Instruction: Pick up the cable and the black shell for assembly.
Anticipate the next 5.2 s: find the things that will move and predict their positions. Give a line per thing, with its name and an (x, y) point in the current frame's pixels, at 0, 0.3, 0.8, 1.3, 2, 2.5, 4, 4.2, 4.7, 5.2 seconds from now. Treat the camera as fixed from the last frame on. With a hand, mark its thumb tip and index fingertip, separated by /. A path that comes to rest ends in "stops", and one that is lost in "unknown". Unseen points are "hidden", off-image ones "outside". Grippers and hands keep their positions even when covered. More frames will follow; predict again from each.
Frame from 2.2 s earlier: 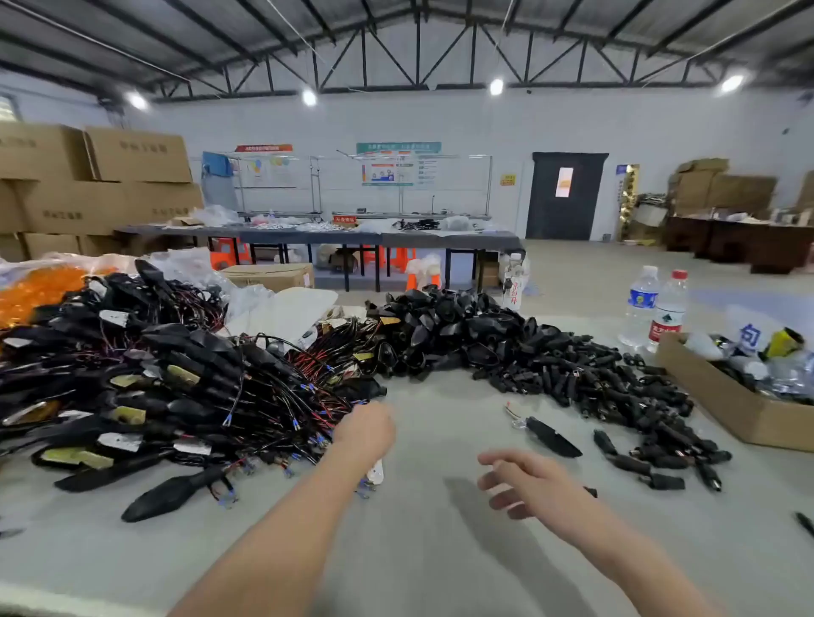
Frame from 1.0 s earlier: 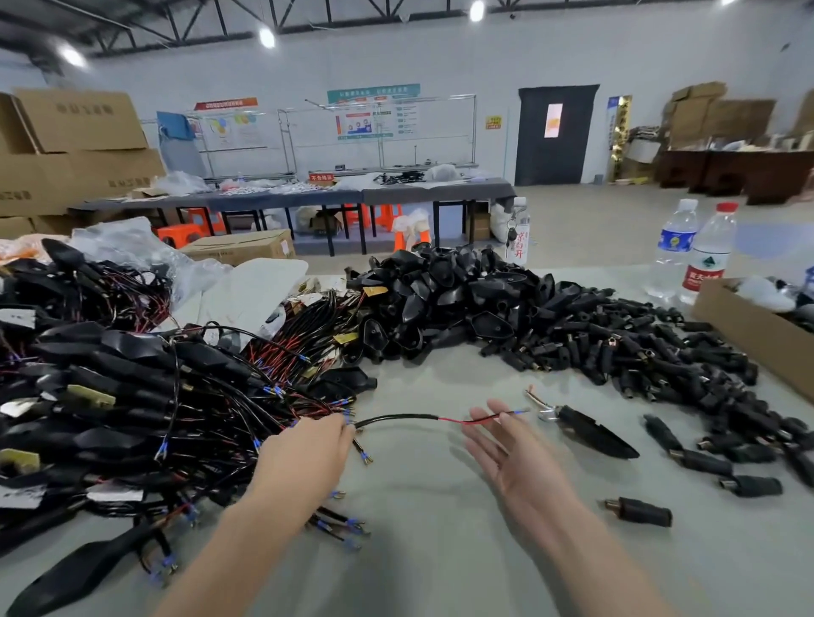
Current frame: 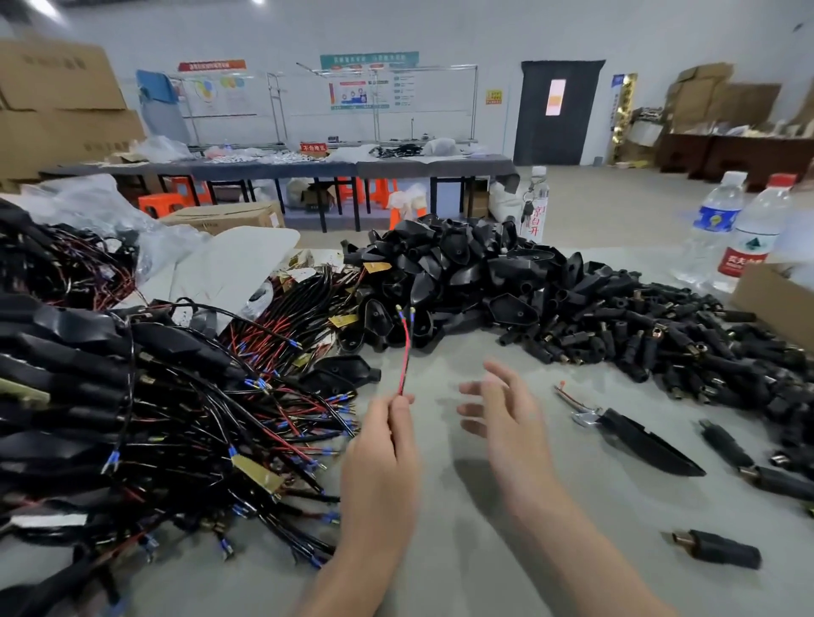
black cable with red lead and LED board: (401, 388) (383, 385) (415, 405) (466, 451) (457, 440) (473, 452) (462, 474) (474, 464) (528, 440) (524, 439)
black plastic shell: hidden hidden (412, 348) (521, 417) (502, 418) (492, 432) (476, 477) (478, 476) (461, 479) (457, 468)
left hand: (399, 400)/(416, 399) (388, 398)/(401, 377) (425, 416)/(422, 393) (471, 460)/(476, 458) (447, 453)/(462, 444) (459, 459)/(473, 453) (505, 505)/(478, 421) (499, 506)/(478, 443) (475, 507)/(449, 458) (467, 492)/(440, 448)
right hand: (488, 378)/(478, 360) (384, 370)/(384, 352) (436, 369)/(427, 358) (565, 434)/(555, 407) (543, 439)/(537, 408) (529, 450)/(523, 420) (524, 449)/(511, 434) (529, 444)/(518, 431) (598, 421)/(593, 402) (599, 426)/(587, 411)

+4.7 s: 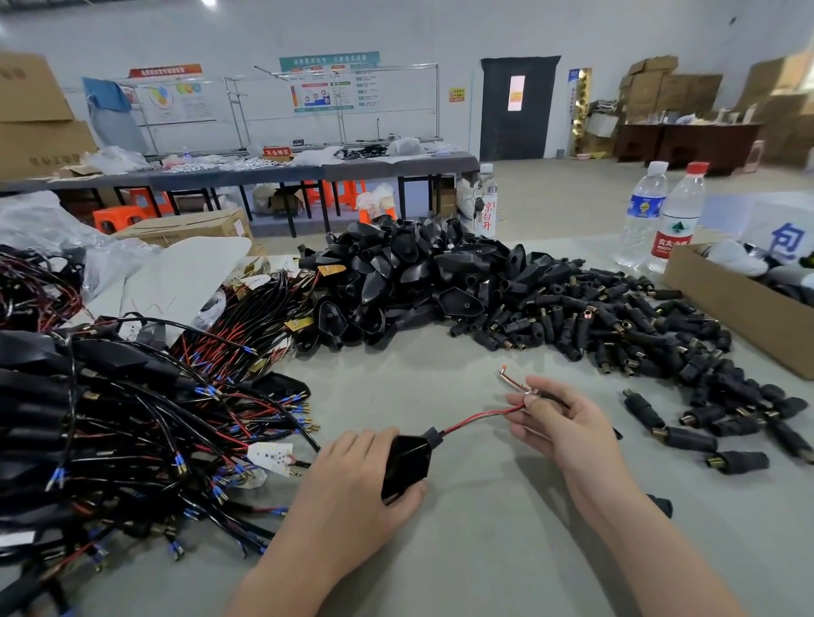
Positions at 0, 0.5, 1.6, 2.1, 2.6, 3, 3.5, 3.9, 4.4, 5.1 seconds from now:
black cable with red lead and LED board: (468, 421) (465, 421) (474, 427) (547, 440) (548, 438) (547, 444) (548, 445) (550, 448) (455, 453) (508, 464)
black plastic shell: (406, 463) (402, 453) (411, 445) (413, 443) (410, 453) (406, 456) (402, 457) (395, 461) (372, 458) (341, 454)
left hand: (418, 486)/(395, 444) (409, 473)/(387, 437) (347, 463)/(338, 464) (347, 454)/(368, 442) (394, 452)/(411, 423) (387, 446)/(403, 444) (385, 456)/(411, 451) (412, 472)/(422, 451) (414, 457)/(411, 450) (490, 457)/(492, 464)
right hand: (528, 398)/(523, 381) (530, 403)/(519, 390) (506, 439)/(490, 417) (459, 434)/(447, 416) (448, 442)/(439, 436) (445, 440)/(435, 435) (445, 444)/(435, 438) (445, 440)/(431, 434) (482, 425)/(465, 417) (537, 447)/(500, 410)

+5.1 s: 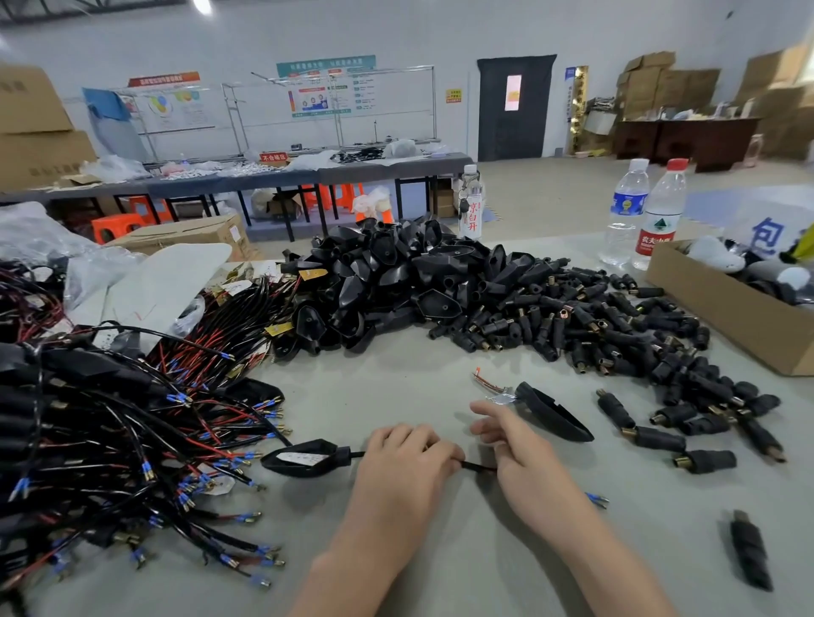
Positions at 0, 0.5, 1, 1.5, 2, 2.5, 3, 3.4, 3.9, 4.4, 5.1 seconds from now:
black cable with red lead and LED board: (473, 467) (384, 455) (359, 467) (344, 476) (328, 478) (326, 478) (330, 477) (329, 478) (329, 476) (310, 485) (329, 476)
black plastic shell: (305, 459) (291, 462) (272, 467) (261, 468) (254, 463) (252, 462) (255, 464) (254, 466) (253, 465) (237, 456) (252, 462)
black rubber stalk with threaded tip: (656, 439) (656, 439) (623, 426) (588, 414) (520, 423) (508, 427) (515, 424) (517, 415) (502, 429) (484, 425) (460, 426)
left hand: (455, 461)/(459, 467) (485, 469)/(494, 462) (454, 427)/(453, 440) (435, 417)/(434, 428) (402, 405)/(401, 417) (402, 406)/(400, 417) (404, 405)/(402, 417) (402, 405)/(402, 416) (400, 404)/(401, 415) (379, 400)/(377, 410) (400, 399)/(402, 410)
right hand: (505, 450)/(466, 413) (485, 415)/(474, 375) (615, 442)/(626, 388) (583, 417)/(561, 368) (535, 441)/(489, 389) (527, 447)/(481, 391) (520, 410)/(513, 397) (525, 405)/(507, 399) (509, 419)/(507, 411) (494, 423)/(478, 407) (477, 422)/(469, 408)

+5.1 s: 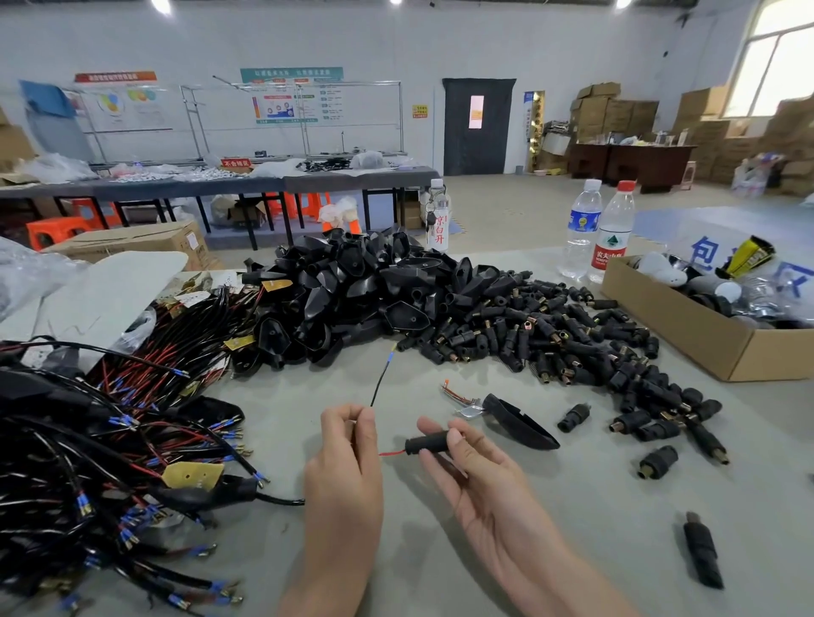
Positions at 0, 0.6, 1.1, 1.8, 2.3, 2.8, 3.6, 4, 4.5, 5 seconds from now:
black cable with red lead and LED board: (290, 502) (296, 500) (384, 481) (393, 493) (401, 483) (407, 480) (405, 463) (412, 454) (412, 468) (401, 484)
black plastic shell: (203, 492) (207, 493) (233, 501) (250, 505) (249, 510) (248, 512) (239, 512) (240, 515) (229, 517) (231, 519)
black rubber stalk with threaded tip: (429, 443) (422, 450) (441, 446) (454, 438) (461, 435) (458, 435) (449, 437) (446, 440) (447, 437) (454, 431)
left hand: (367, 416)/(369, 427) (371, 416)/(376, 424) (370, 404)/(390, 434) (373, 425)/(377, 435) (388, 432)/(395, 446) (401, 443)/(396, 461) (399, 437)/(400, 434) (414, 446)/(408, 455) (418, 440)/(421, 447) (436, 462)/(431, 445)
right hand: (446, 437)/(438, 423) (452, 427)/(427, 428) (471, 420)/(439, 423) (477, 425)/(451, 419) (482, 422)/(457, 416) (484, 415)/(457, 414) (478, 419)/(448, 420) (473, 422)/(447, 421) (477, 414)/(444, 415) (484, 411)/(450, 407)

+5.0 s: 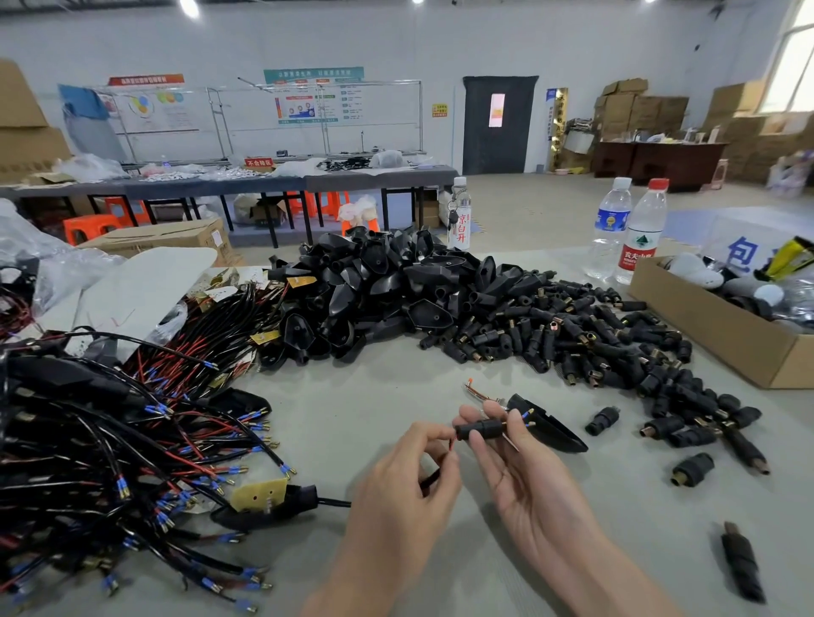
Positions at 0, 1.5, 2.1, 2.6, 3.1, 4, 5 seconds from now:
black cable with red lead and LED board: (429, 481) (411, 455) (414, 442) (434, 464) (485, 430) (430, 447) (434, 445)
black plastic shell: (265, 508) (255, 506) (255, 486) (265, 495) (268, 495) (290, 492) (317, 485)
black rubber stalk with threaded tip: (481, 430) (466, 433) (463, 433) (463, 447) (452, 444) (480, 429) (470, 433)
left hand: (464, 460)/(459, 442) (432, 451)/(441, 444) (426, 442)/(437, 437) (462, 462)/(464, 444) (444, 451)/(448, 439) (431, 453)/(428, 449) (432, 447)/(431, 450)
right hand: (512, 411)/(476, 406) (500, 420)/(492, 404) (498, 427)/(489, 410) (500, 420)/(486, 404) (509, 414)/(493, 397) (505, 417)/(489, 410) (501, 417)/(478, 413)

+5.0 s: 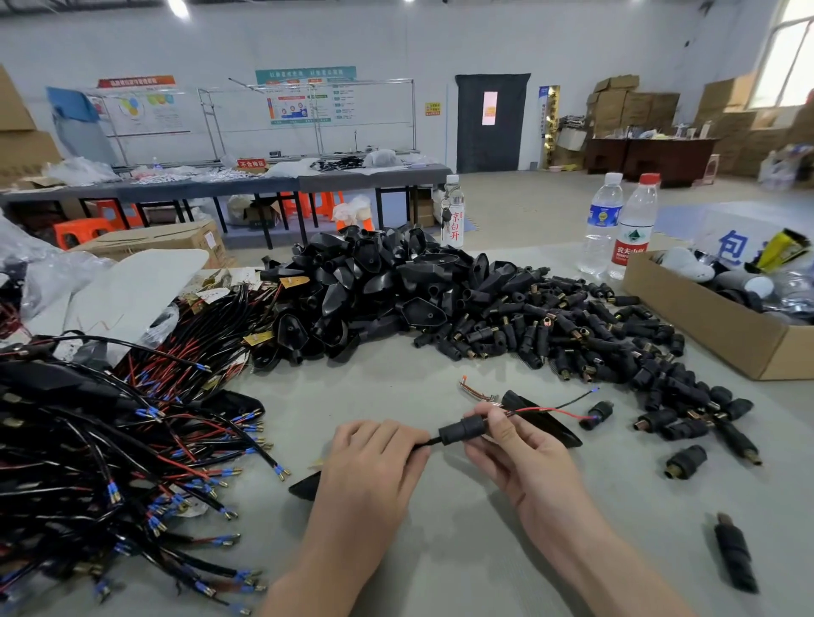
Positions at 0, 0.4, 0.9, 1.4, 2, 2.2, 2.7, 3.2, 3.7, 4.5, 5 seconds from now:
black cable with red lead and LED board: (427, 443) (422, 452) (479, 426) (478, 424) (519, 411) (531, 407) (534, 413) (533, 410) stops
black plastic shell: (309, 486) (310, 486) (310, 484) (352, 474) (398, 462) (392, 454) (395, 447) (394, 449) (396, 449) (398, 447) (400, 443)
black rubber stalk with threaded tip: (463, 430) (454, 438) (432, 443) (425, 444) (450, 435) (454, 433) (459, 431) (461, 431) (457, 432) (450, 434) (445, 430)
left hand: (425, 445)/(424, 448) (446, 458)/(433, 435) (427, 451)/(423, 445) (423, 454)/(422, 446) (418, 462)/(409, 429) (416, 462)/(412, 443) (419, 453)/(418, 434) (422, 455)/(423, 439) (426, 454)/(427, 435) (427, 456)/(417, 448) (428, 454)/(413, 450)
right hand: (493, 414)/(471, 410) (480, 421)/(462, 411) (495, 413)/(472, 408) (494, 412)/(478, 404) (486, 419)/(478, 416) (496, 412)/(487, 409) (480, 423)/(475, 412) (482, 430)/(479, 403) (478, 432)/(473, 406) (476, 425)/(459, 416) (505, 403)/(487, 407)

